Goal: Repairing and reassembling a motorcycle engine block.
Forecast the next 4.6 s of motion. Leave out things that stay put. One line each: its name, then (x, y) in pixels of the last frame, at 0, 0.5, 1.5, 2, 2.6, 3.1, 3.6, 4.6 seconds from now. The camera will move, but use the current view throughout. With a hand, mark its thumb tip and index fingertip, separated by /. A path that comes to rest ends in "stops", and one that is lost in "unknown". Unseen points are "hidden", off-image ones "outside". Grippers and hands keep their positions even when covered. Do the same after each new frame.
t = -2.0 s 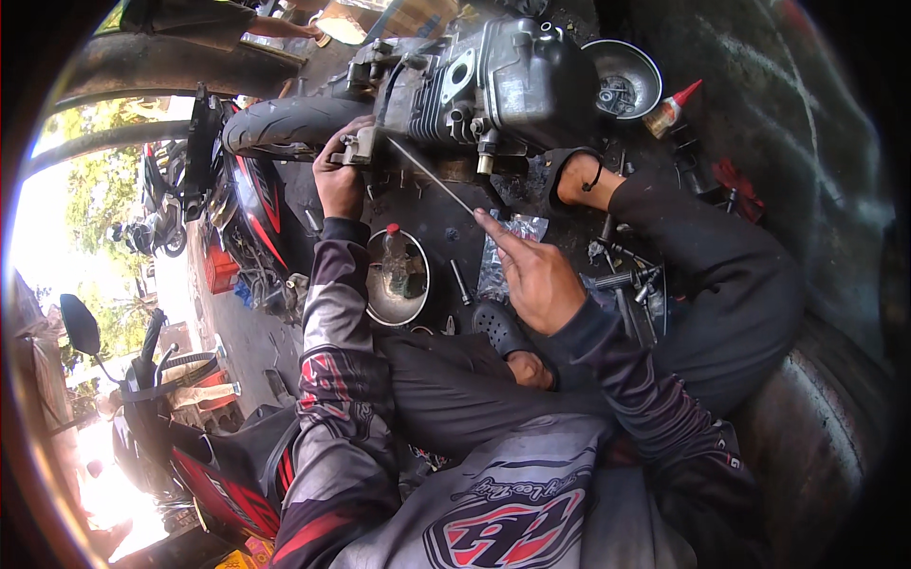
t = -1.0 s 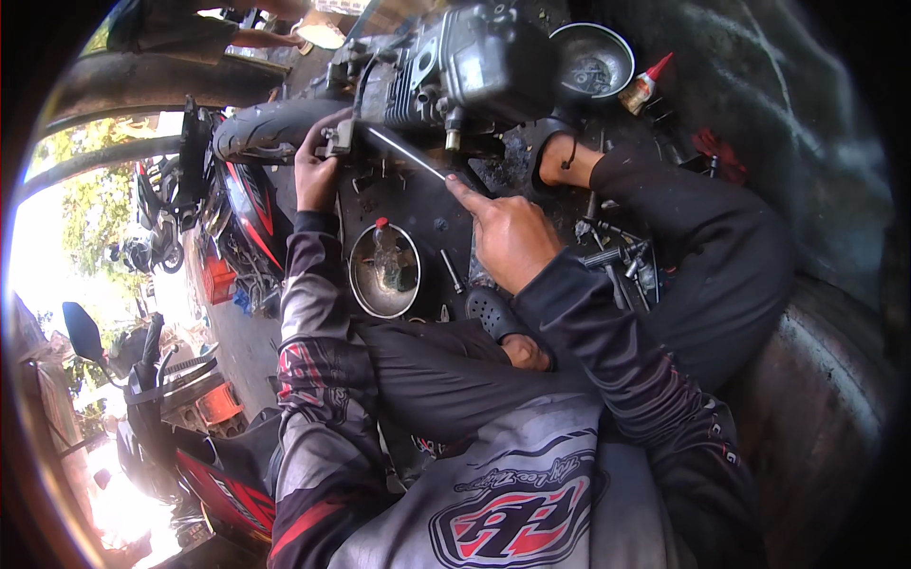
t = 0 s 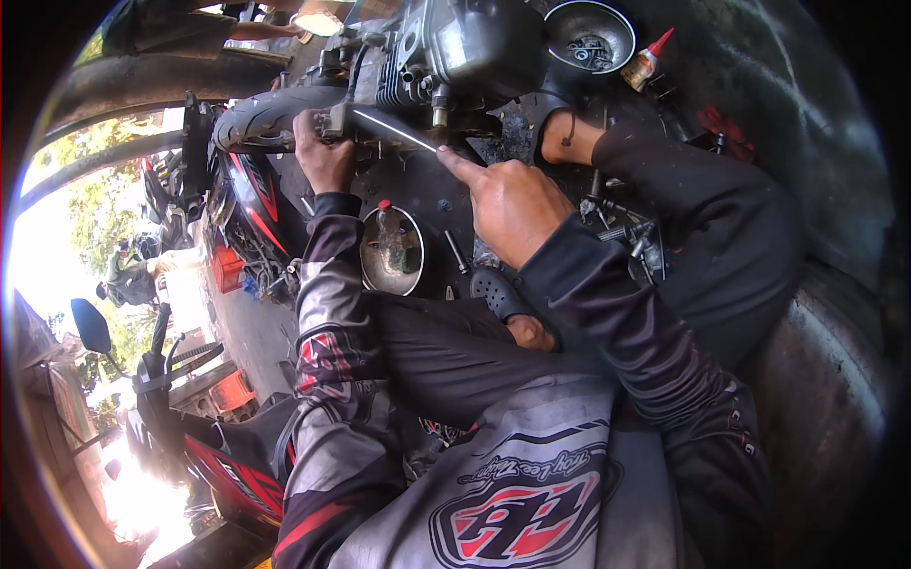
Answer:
long thin screwdriver: (403, 135) (395, 129) (414, 142) (408, 144) (432, 209) (459, 248) (468, 245) (564, 241)
left hand: (339, 130)/(325, 116) (342, 124)/(327, 111) (343, 113)/(338, 102) (338, 115)/(334, 105) (340, 120)/(337, 104) (329, 128)/(342, 110) (347, 95)/(340, 106) (381, 124)/(364, 122)
right hand: (481, 189)/(450, 154) (475, 176)/(439, 141) (474, 186)/(452, 159) (464, 199)/(442, 167) (495, 263)/(474, 227) (511, 293)/(496, 269) (511, 286)/(502, 266) (567, 305)/(572, 287)

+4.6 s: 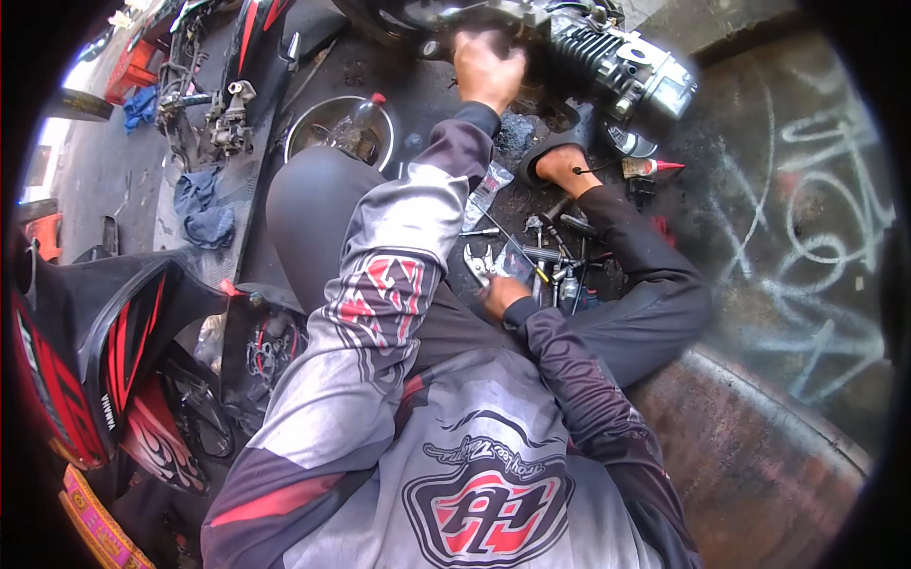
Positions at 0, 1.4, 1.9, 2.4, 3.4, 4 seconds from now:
left hand: (520, 48)/(500, 32) (529, 35)/(523, 24) (519, 35)/(528, 30) (518, 30)/(514, 25) stops
right hand: (481, 291)/(487, 279) (570, 49)/(565, 38) (567, 46)/(562, 43) (535, 32)/(553, 41) (528, 26)/(584, 19) (540, 39)/(586, 31)

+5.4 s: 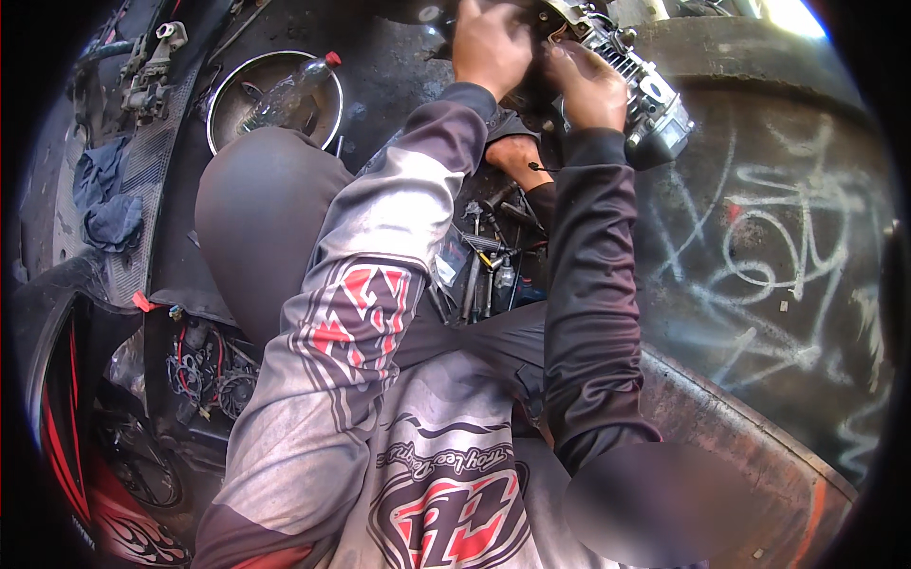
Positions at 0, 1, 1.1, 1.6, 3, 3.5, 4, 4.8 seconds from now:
right hand: (553, 50)/(561, 47) (553, 44)/(561, 44) (552, 44)/(560, 44) (559, 27)/(594, 42) (581, 27)/(589, 16) (572, 28)/(592, 14) (564, 45)/(590, 10) (571, 39)/(595, 10)

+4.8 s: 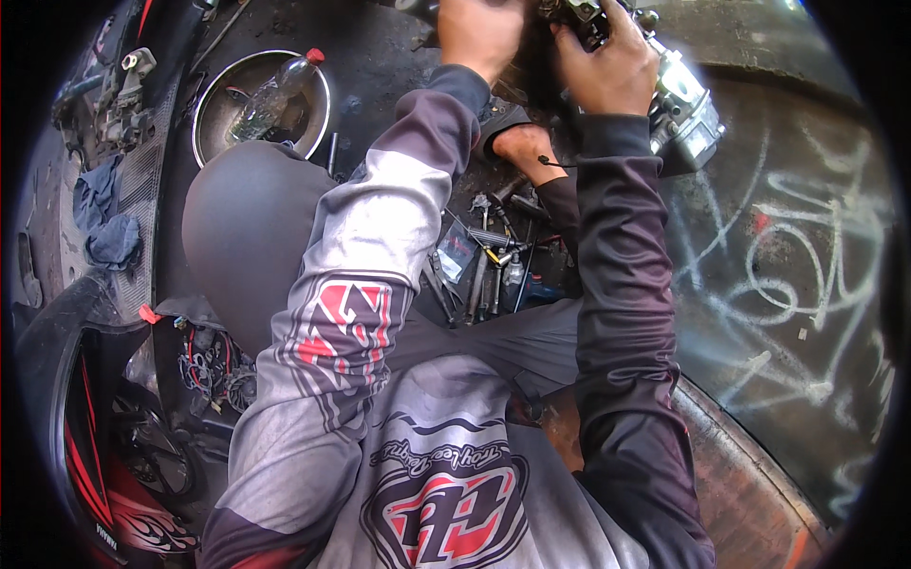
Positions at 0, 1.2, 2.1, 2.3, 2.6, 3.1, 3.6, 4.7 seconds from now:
round metal flywheel rotor: hidden (235, 250) (235, 250) (235, 250) (235, 250) (251, 216) (201, 224) (198, 233)
left hand: outside (422, 333)/(418, 289) (236, 399)/(228, 395) (240, 370)/(231, 367) (225, 275)/(221, 266) (241, 226)/(229, 228) (201, 236)/(201, 250) (257, 239)/(247, 235)
right hand: (575, 20)/outside (492, 109)/(439, 114) (346, 406)/(367, 352) (429, 362)/(434, 329) (410, 425)/(426, 365) (448, 476)/(443, 417) (440, 510)/(430, 441) (483, 491)/(455, 424)

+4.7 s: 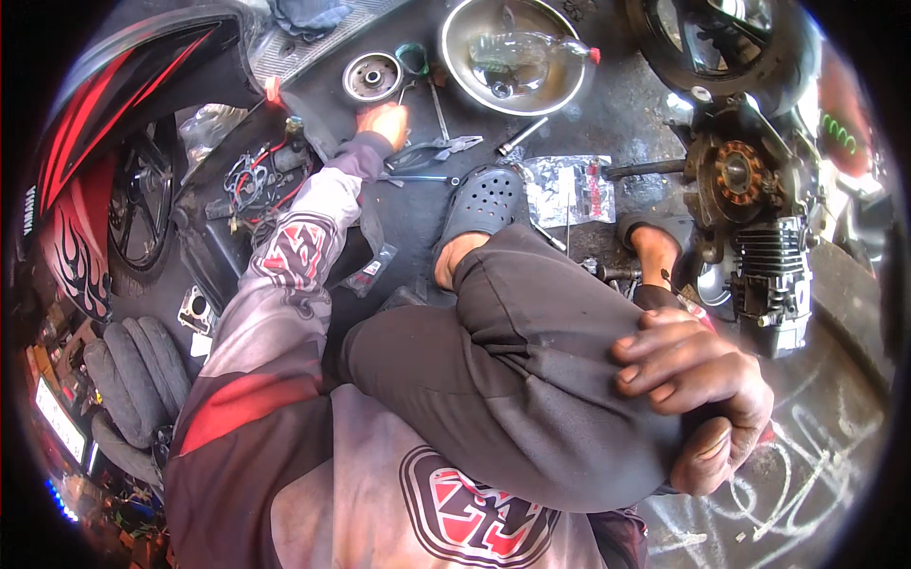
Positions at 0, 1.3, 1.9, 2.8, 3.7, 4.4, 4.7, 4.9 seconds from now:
small curved metal bracket: hidden (703, 170) (752, 211) (757, 203) (750, 202) (745, 218) (738, 219) (747, 210)
left hand: (401, 133)/(396, 122) (694, 142)/(712, 139) (754, 176)/(766, 161) (773, 169)/(777, 179) (771, 174)/(773, 177) stops
right hand: (701, 450)/(661, 396) (700, 191)/(705, 185) (759, 235)/(764, 241) (766, 226)/(763, 226) (766, 225)/(764, 223) (764, 233)/(770, 226) (748, 219)/(747, 199) (752, 221)/(744, 207)

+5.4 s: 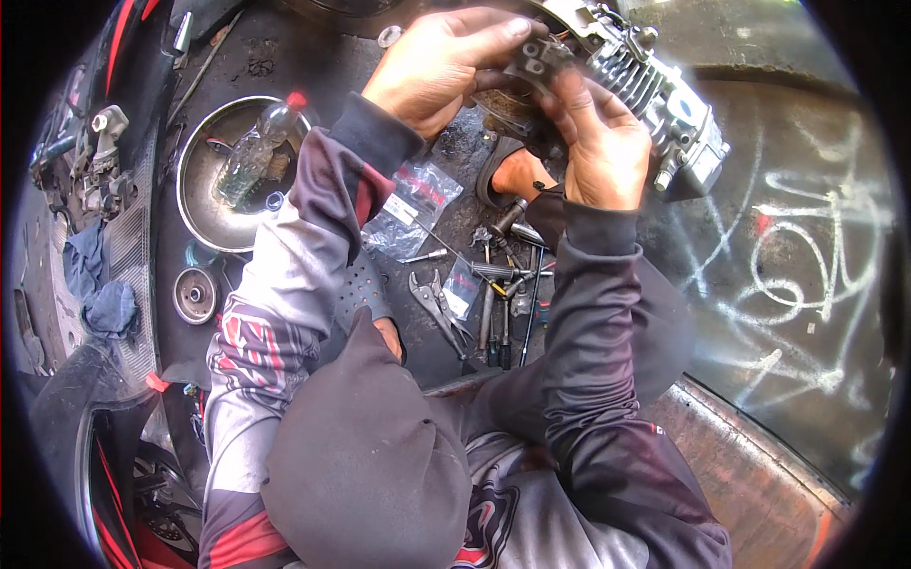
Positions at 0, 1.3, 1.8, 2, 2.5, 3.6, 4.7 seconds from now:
small black wired pickup sensor: (552, 53) (541, 50) (543, 42) (538, 38) hidden hidden hidden
left hand: (519, 24)/(538, 28) (523, 45)/(533, 35) (521, 26)/(527, 7) (515, 23)/(522, 7) (358, 360)/(387, 348) (273, 338)/(279, 324) (253, 300)/(245, 298)
right hand: (565, 78)/(568, 82) (553, 77)/(559, 63) (558, 70)/(571, 62) (555, 68)/(566, 60) (572, 54)/(582, 49) (586, 53)/(594, 51) (586, 51)/(595, 48)

